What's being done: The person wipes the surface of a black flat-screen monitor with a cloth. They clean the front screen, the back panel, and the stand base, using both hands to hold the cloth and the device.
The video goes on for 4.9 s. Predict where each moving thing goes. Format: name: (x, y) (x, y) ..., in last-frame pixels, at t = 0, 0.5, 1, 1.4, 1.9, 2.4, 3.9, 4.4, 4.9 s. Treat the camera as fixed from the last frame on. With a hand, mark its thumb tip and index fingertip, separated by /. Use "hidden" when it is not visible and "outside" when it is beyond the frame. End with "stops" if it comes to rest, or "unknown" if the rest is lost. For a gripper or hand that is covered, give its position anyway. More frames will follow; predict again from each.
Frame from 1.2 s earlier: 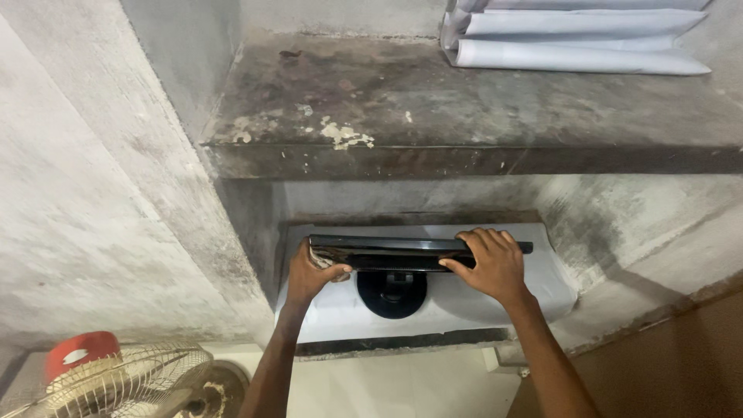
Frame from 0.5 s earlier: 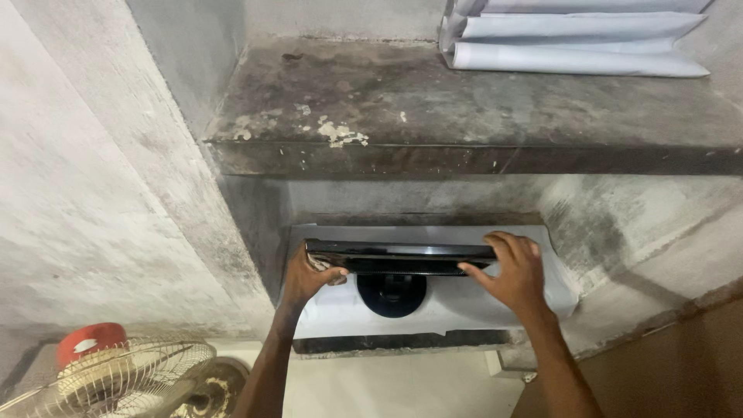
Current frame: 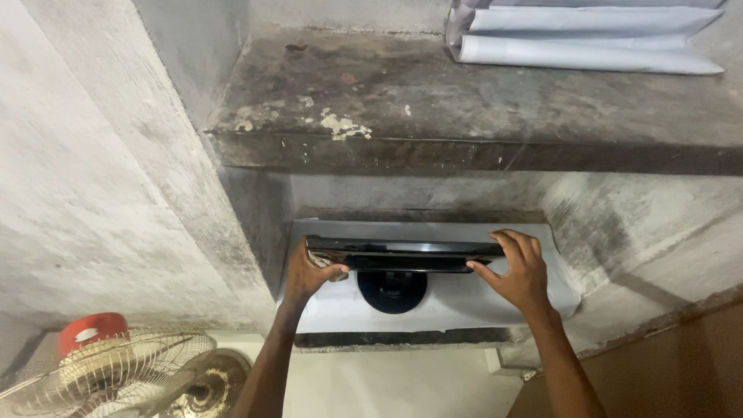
black flat-screen monitor: (406, 259) (404, 248) (404, 233) stops
crumpled beige patterned cloth: (324, 262) (325, 250) (326, 242) (334, 266) (356, 301) (371, 303) (405, 295) (412, 289) (404, 295)
left hand: (350, 269)/(330, 242) (349, 252)/(328, 233) (346, 241)/(322, 224) (329, 254)/(321, 243) (354, 288)/(347, 279) (371, 292)/(366, 283) (400, 341)/(388, 304) (406, 345)/(389, 312) (395, 334)/(394, 304)
right hand: (469, 266)/(492, 236) (466, 251)/(487, 218) (462, 239)/(485, 201) (466, 236)/(499, 203) (457, 254)/(489, 224) (417, 304)/(436, 269) (419, 303)/(417, 282) (418, 293)/(417, 277) (414, 305)/(414, 284)

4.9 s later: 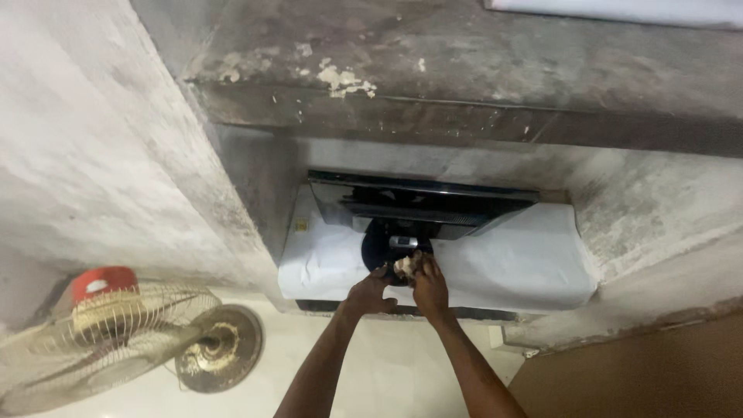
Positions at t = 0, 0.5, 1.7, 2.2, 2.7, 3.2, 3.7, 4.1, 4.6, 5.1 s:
crumpled beige patterned cloth: (406, 266) (379, 275) (371, 246) (364, 244) (368, 245) (373, 257) (379, 261) (383, 245) (383, 264) (384, 259)
left hand: (394, 304)/(395, 274) (375, 299)/(363, 262) (373, 273)/(376, 255) (378, 258)/(381, 242) (377, 268)/(380, 251) (378, 290)/(384, 266) (379, 286)/(386, 277) (394, 271)/(392, 261) (398, 280)/(393, 273) (397, 276)/(390, 273)
right hand: (416, 277)/(417, 256) (381, 292)/(387, 268) (409, 285)/(414, 263) (410, 287)/(414, 267) (409, 285)/(413, 270) (409, 280)/(413, 264) (411, 287)/(414, 270) (415, 274)/(418, 256) (413, 302)/(418, 284) (408, 300)/(416, 280)

